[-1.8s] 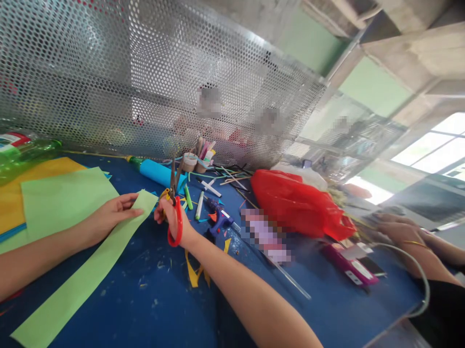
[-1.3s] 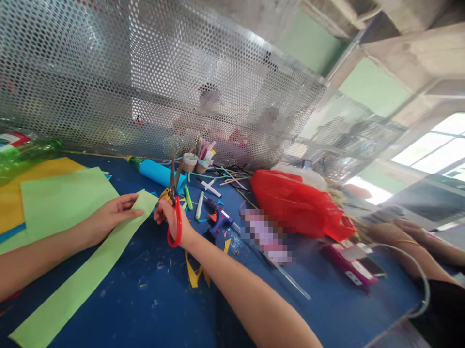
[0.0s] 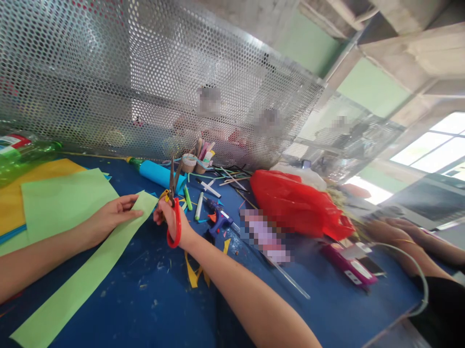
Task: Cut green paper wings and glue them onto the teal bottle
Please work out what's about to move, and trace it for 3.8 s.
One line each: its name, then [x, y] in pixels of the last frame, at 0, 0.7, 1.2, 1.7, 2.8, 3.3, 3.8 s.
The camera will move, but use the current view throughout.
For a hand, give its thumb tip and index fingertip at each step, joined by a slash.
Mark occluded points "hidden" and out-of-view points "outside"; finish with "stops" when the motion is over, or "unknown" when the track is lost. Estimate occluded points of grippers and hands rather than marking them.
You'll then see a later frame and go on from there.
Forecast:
light green paper strip: [92, 273] [91, 272] [91, 272] [92, 273] [91, 273] [91, 272] [138, 226]
scissors with red and yellow handles: [173, 201] [174, 201] [174, 201] [174, 201] [174, 199] [175, 200] [180, 192]
left hand: [147, 210]/[149, 199] [147, 213]/[148, 200] [149, 212]/[149, 200] [149, 210]/[148, 199] [148, 210]/[146, 198] [148, 210]/[146, 198] [157, 177]/[159, 173]
right hand: [158, 200]/[159, 211] [161, 196]/[161, 209] [160, 198]/[159, 210] [160, 198]/[159, 210] [161, 198]/[161, 210] [162, 196]/[162, 211] [173, 186]/[166, 198]

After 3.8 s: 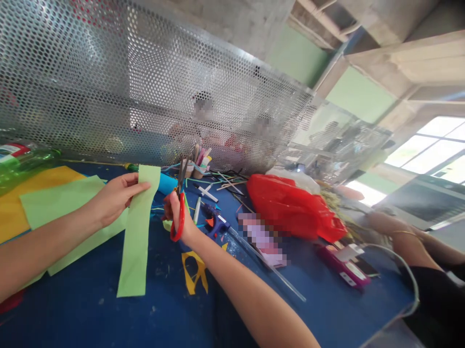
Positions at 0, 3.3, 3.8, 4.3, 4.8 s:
light green paper strip: [137, 232] [128, 232] stops
scissors with red and yellow handles: [178, 198] [173, 202] [186, 193] [181, 196] [173, 203]
left hand: [156, 184]/[157, 180] [155, 185]/[153, 189] stops
right hand: [171, 193]/[165, 204] [172, 198]/[160, 216] [188, 185]/[174, 203] [176, 190]/[171, 207] [169, 197]/[161, 217]

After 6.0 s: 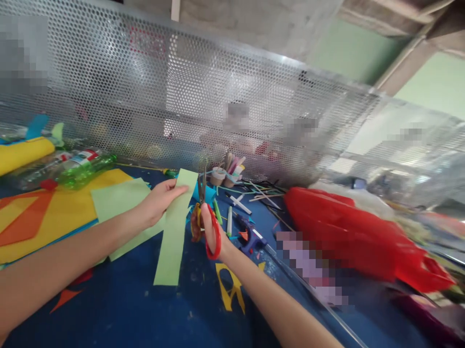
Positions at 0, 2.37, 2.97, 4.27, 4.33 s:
light green paper strip: [174, 227] [171, 228] [165, 222] [134, 210] [148, 198]
left hand: [191, 187]/[194, 189] [191, 187]/[192, 189] [188, 188]/[184, 191] [185, 183]/[187, 184] [180, 180]/[186, 183]
right hand: [202, 203]/[192, 221] [199, 205]/[200, 225] [199, 204]/[201, 225] [203, 205]/[192, 232] [201, 206]/[192, 233]

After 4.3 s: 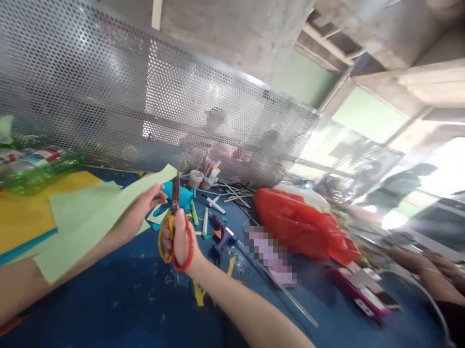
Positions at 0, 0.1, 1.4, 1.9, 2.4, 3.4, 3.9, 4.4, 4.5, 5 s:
light green paper strip: [105, 215] [122, 202] [128, 194] [134, 202] [133, 204] [131, 203] [136, 184] [132, 180] [132, 179] [137, 177]
left hand: [161, 186]/[163, 187] [156, 183]/[162, 186] [157, 186]/[159, 190] [161, 193]/[163, 203] [162, 195]/[167, 201] [161, 194]/[163, 198] [154, 184]/[156, 187] [151, 182]/[155, 187] [150, 181]/[154, 187] [151, 178]/[156, 176]
right hand: [179, 206]/[168, 234] [177, 208]/[167, 235] [168, 214]/[155, 231] [175, 210]/[160, 228] [179, 209]/[162, 224] [181, 207]/[165, 228] [175, 209]/[167, 232] [171, 211]/[167, 236] [170, 211]/[168, 236] [167, 212]/[168, 238]

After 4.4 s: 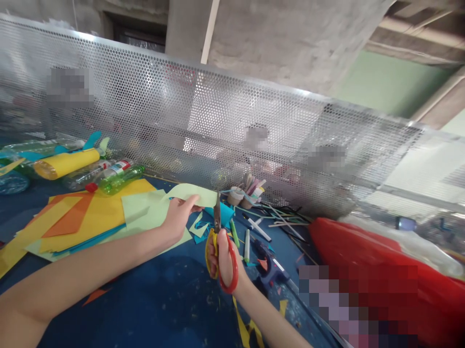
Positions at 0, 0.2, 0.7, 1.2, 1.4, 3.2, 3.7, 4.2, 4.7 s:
light green paper strip: [186, 192] [186, 191] [190, 189] [193, 188] [195, 190] [197, 194] [201, 201] [195, 209] [188, 241]
scissors with red and yellow handles: [219, 233] [218, 233] [216, 233] [216, 233] [217, 233] [217, 233] [230, 222] [227, 228] [225, 227]
left hand: [201, 195]/[204, 201] [201, 194]/[203, 200] [202, 192]/[204, 191] [202, 192]/[203, 198] [204, 195]/[205, 198] [204, 197]/[206, 201] [212, 210]/[209, 215] [175, 175]/[197, 183] [194, 192]/[193, 196]
right hand: [217, 227]/[211, 251] [216, 226]/[212, 252] [213, 227]/[211, 254] [213, 227]/[209, 253] [214, 227]/[211, 252] [216, 228]/[218, 253] [208, 229]/[216, 236] [213, 240]/[218, 240] [216, 240]/[218, 240]

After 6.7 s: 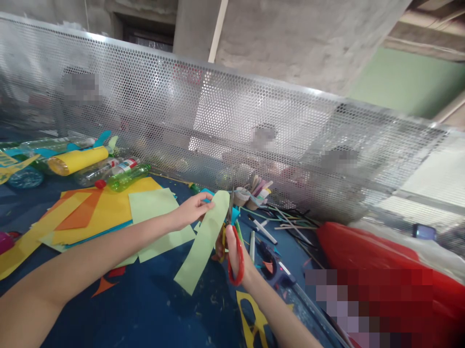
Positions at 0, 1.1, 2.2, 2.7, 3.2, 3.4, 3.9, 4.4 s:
light green paper strip: [203, 243] [212, 252] [212, 252] [201, 227] [191, 230] [200, 246] [204, 245] [204, 245]
scissors with red and yellow handles: [230, 228] [232, 228] [237, 225] [234, 228] [243, 222] [238, 226] [227, 231] [228, 230]
left hand: [220, 203]/[215, 205] [222, 208]/[218, 209] [217, 211]/[217, 207] [187, 191]/[183, 172] [217, 221]/[216, 220] [216, 203]/[215, 203] [221, 207]/[216, 208] [222, 207]/[214, 208]
right hand: [227, 224]/[219, 243] [229, 225]/[224, 244] [213, 234]/[221, 237] [213, 240]/[222, 239] [233, 222]/[228, 224] [233, 222]/[222, 228] [222, 228]/[217, 241] [223, 227]/[220, 241]

